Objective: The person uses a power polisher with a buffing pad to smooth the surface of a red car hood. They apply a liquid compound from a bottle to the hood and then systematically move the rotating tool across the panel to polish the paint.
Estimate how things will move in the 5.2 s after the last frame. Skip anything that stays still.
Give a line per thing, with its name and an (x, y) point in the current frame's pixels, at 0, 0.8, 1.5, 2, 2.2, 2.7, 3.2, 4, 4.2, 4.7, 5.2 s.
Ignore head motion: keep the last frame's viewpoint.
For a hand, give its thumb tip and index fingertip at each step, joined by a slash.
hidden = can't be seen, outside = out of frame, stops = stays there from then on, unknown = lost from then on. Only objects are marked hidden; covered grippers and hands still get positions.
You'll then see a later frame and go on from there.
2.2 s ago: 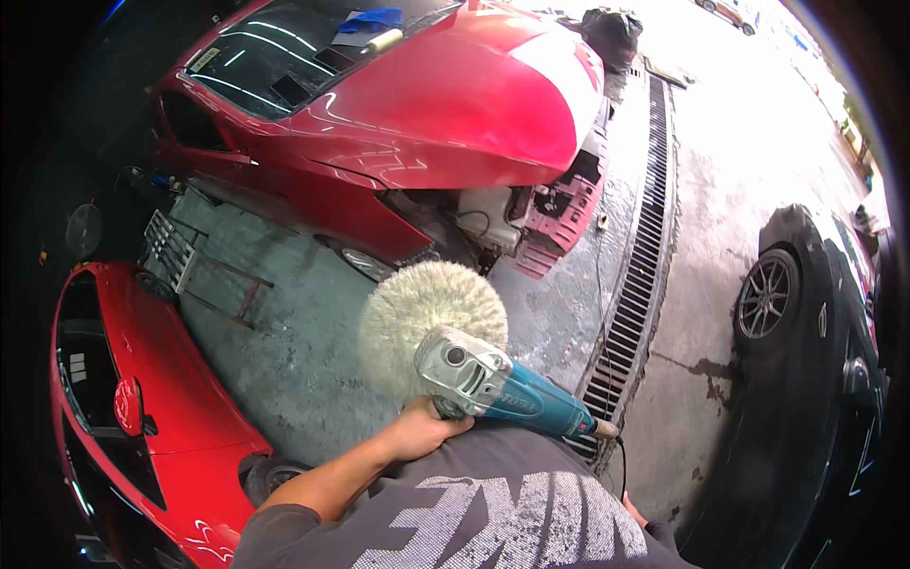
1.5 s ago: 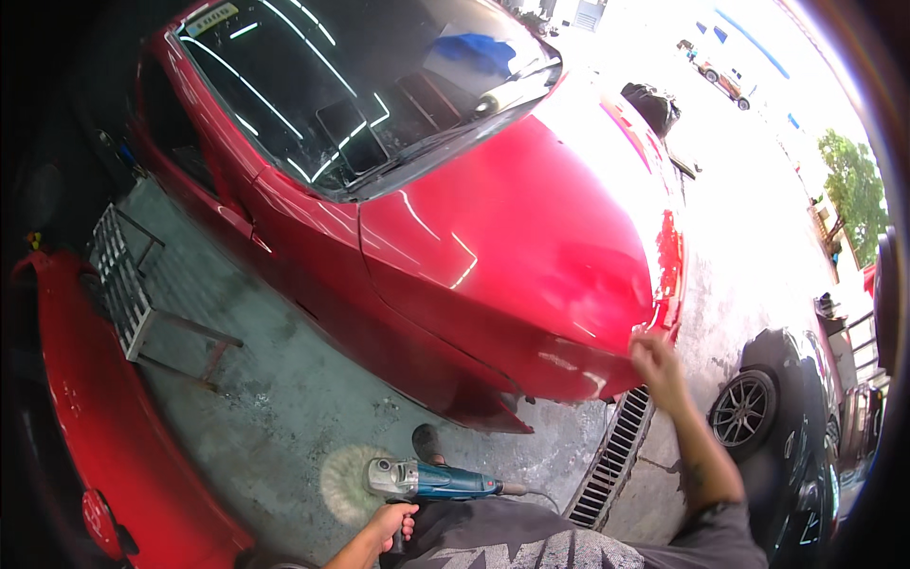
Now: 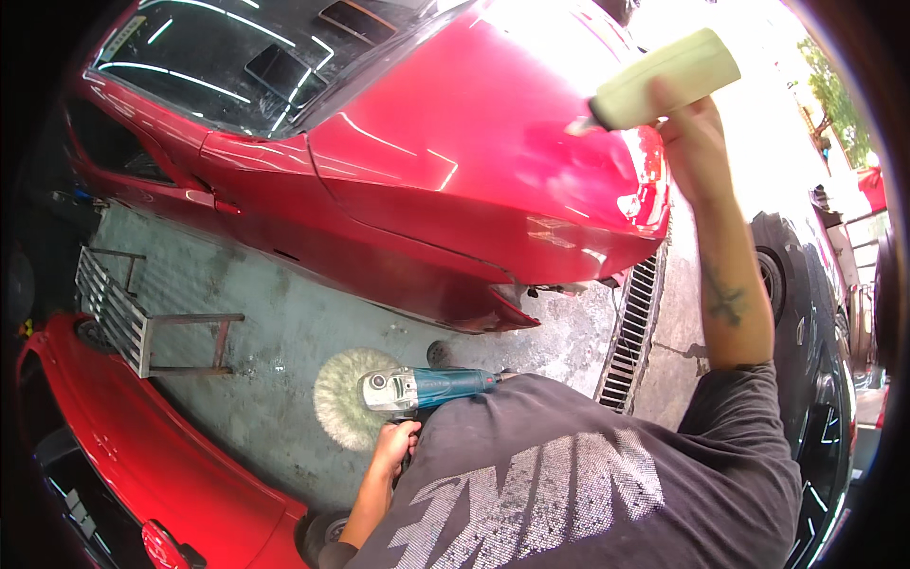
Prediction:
teal power polisher with wool pad: (395, 390) (389, 385) (404, 369) (411, 381) (395, 377) (337, 357) (312, 361) (352, 350) (374, 346) (477, 302) (555, 314)
pale yellow compound squeeze bottle: (663, 81) (401, 127) (636, 208) (691, 217) (688, 206) (382, 25) (388, 26) (402, 2) stops
left hand: (419, 421)/(416, 432) (410, 429)/(399, 439) (425, 414)/(411, 424) (434, 426)/(420, 435) (415, 419)/(405, 425) (358, 398)/(352, 410) (334, 396)/(331, 412) (373, 392)/(366, 406) (395, 398)/(387, 411) (475, 375)/(462, 381) (542, 357)/(524, 360)
right hand: (637, 92)/(626, 70) (373, 159)/(393, 114) (608, 214)/(613, 196) (673, 217)/(675, 206) (682, 193)/(680, 191) (373, 17)/(411, 17) (378, 22)/(394, 27) (472, 59)/(468, 50) (509, 322)/(498, 297) (565, 372)/(555, 365) (581, 419)/(556, 417)

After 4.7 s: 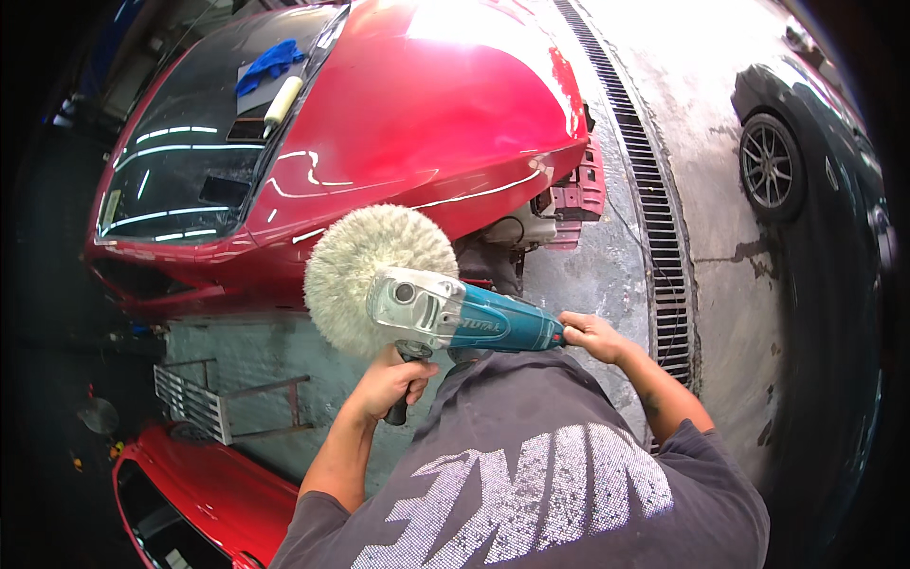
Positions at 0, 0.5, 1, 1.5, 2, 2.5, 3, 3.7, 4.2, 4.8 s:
teal power polisher with wool pad: (434, 306) (522, 286) (555, 247) (575, 219) (532, 251) (549, 238) (570, 236) (586, 222) (549, 238) (595, 206)
left hand: (435, 367)/(424, 375) (500, 333)/(483, 340) (538, 281)/(520, 286) (564, 235)/(545, 241) (510, 276)/(503, 284) (522, 255)/(524, 261) (553, 250)/(552, 256) (568, 223)/(566, 233) (522, 254)/(523, 257) (582, 209)/(577, 220)
right hand: (559, 336)/(556, 332) (598, 377)/(582, 382) (614, 350)/(586, 363) (618, 319)/(590, 339) (601, 348)/(582, 356) (606, 337)/(586, 348) (623, 336)/(604, 347) (632, 321)/(611, 337) (608, 337)/(589, 346) (607, 315)/(613, 318)

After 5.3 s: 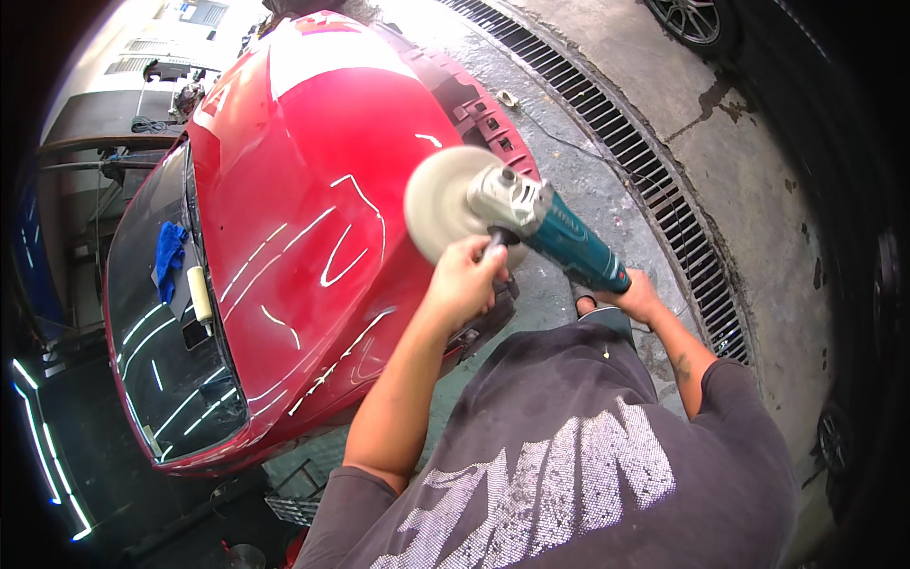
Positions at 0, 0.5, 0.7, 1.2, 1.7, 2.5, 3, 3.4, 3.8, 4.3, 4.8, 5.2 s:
teal power polisher with wool pad: (518, 213) (482, 224) (481, 176) (472, 159) (458, 213) (462, 188) (454, 161) (447, 165) (459, 172) (440, 122) (434, 139) (469, 164)
left hand: (502, 249)/(506, 257) (442, 265)/(456, 261) (440, 216)/(454, 219) (429, 193)/(441, 195) (403, 271)/(420, 255) (433, 238)/(440, 225) (420, 204)/(430, 195) (410, 214)/(416, 203) (431, 217)/(435, 210) (410, 143)/(417, 143) (401, 164)/(404, 159) (447, 198)/(448, 194)
right hand: (599, 300)/(605, 286) (627, 270)/(627, 277) (634, 218)/(635, 249) (617, 191)/(620, 225) (619, 242)/(629, 269) (619, 209)/(618, 236) (610, 186)/(618, 222) (612, 192)/(621, 227) (615, 191)/(616, 222) (565, 123)/(575, 156) (568, 138)/(574, 172) (601, 178)/(612, 210)

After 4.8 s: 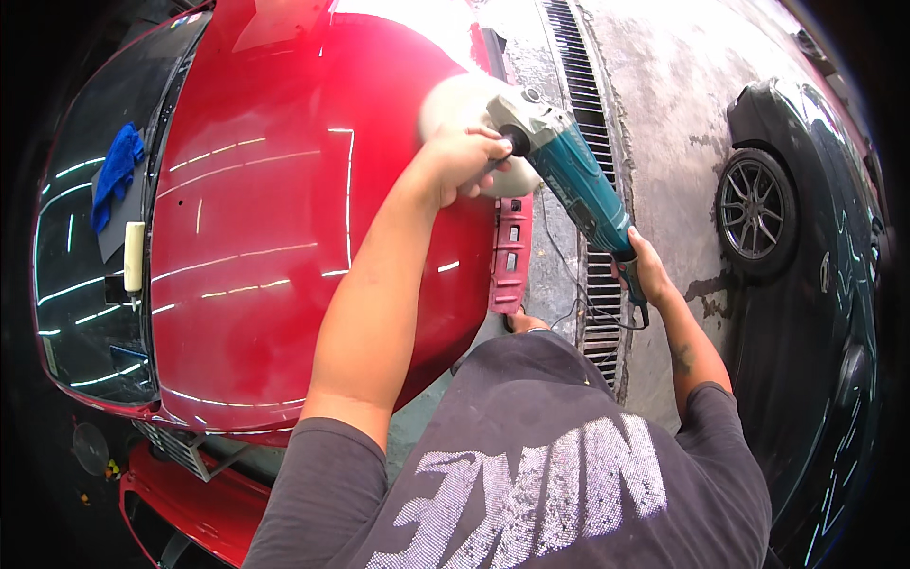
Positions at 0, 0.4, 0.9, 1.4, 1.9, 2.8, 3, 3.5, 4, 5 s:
teal power polisher with wool pad: (537, 145) (546, 187) (516, 241) (531, 138) (533, 116) (540, 213) (544, 168) (543, 129) (545, 229) (492, 146)
left hand: (507, 147)/(506, 143) (525, 207)/(520, 202) (490, 288)/(483, 270) (502, 148)/(496, 151) (506, 113)/(504, 119) (516, 244)/(510, 238) (524, 177)/(519, 179) (519, 126)/(515, 131) (528, 252)/(520, 250) (460, 169)/(451, 164)
right hand: (633, 226)/(611, 251) (631, 272)/(615, 296) (607, 324)/(599, 335) (627, 227)/(618, 241) (633, 190)/(627, 215) (622, 309)/(611, 319) (630, 256)/(619, 276) (638, 207)/(617, 238) (634, 312)/(614, 333) (612, 218)/(599, 237)

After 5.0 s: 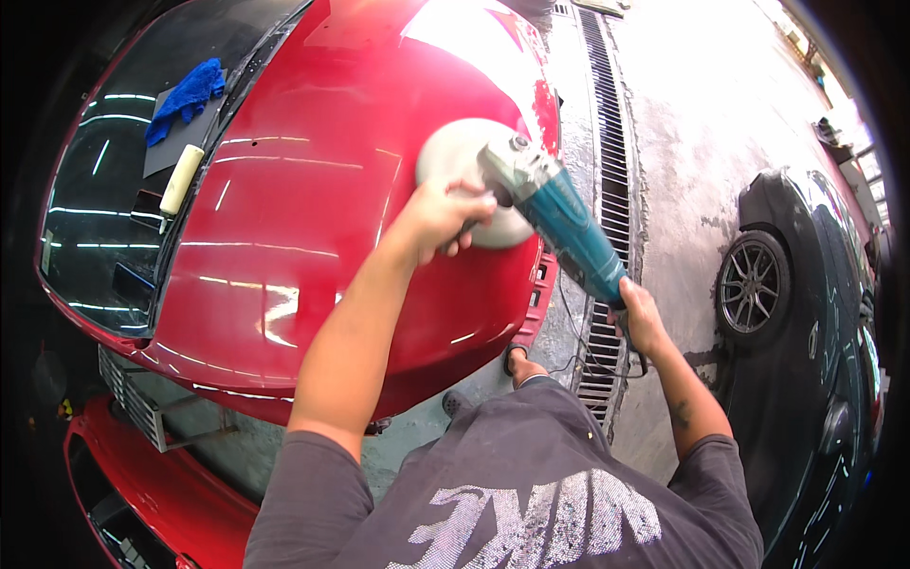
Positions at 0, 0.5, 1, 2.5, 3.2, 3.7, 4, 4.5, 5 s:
teal power polisher with wool pad: (523, 188) (520, 116) (519, 198) (570, 222) (570, 255) (582, 173) (582, 137) (584, 267) (539, 288)
left hand: (490, 202)/(482, 197) (482, 108)/(470, 101) (487, 228)/(479, 211) (547, 232)/(534, 228) (556, 287)/(543, 268) (563, 156)/(556, 151) (559, 134)/(549, 130) (571, 289)/(557, 283) (513, 336)/(508, 310)
right hand: (624, 275)/(608, 294) (611, 180)/(599, 212) (620, 296)/(608, 318) (642, 329)/(638, 340) (634, 365)/(629, 370) (646, 247)/(640, 268) (652, 233)/(650, 259) (640, 370)/(631, 378) (614, 396)/(613, 391)

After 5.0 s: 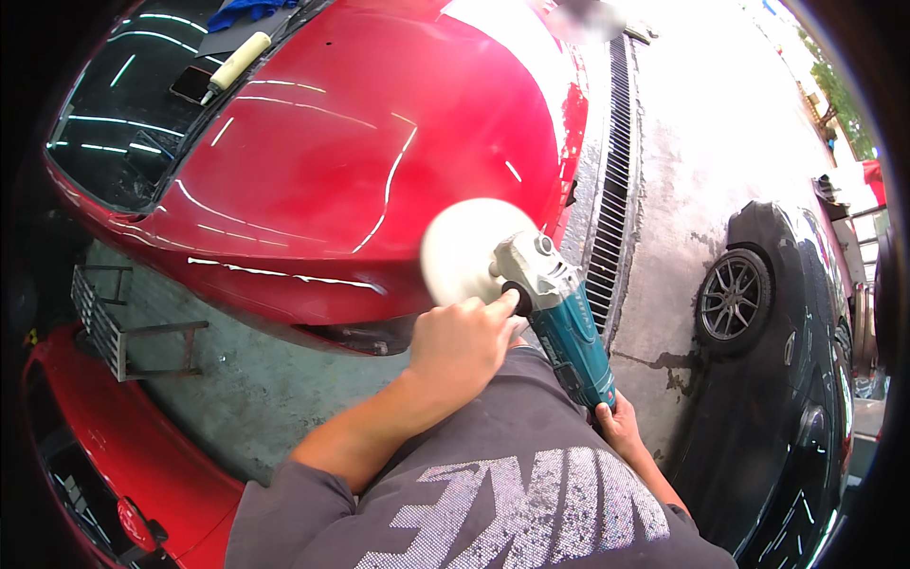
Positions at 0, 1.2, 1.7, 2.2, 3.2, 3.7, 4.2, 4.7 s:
teal power polisher with wool pad: (537, 282) (548, 119) (538, 213) (572, 216) (559, 253) (550, 243) (562, 126) (526, 228)
left hand: (510, 324)/(507, 296) (509, 99)/(499, 87) (509, 237)/(498, 216) (553, 239)/(547, 223) (537, 284)/(531, 264) (524, 280)/(517, 258) (533, 115)/(526, 105) (499, 260)/(488, 238)
right hand: (595, 403)/(591, 399) (623, 210)/(621, 229) (615, 347)/(612, 346) (635, 338)/(628, 345) (640, 362)/(609, 380) (636, 353)/(612, 378) (647, 216)/(630, 235) (626, 343)/(602, 367)

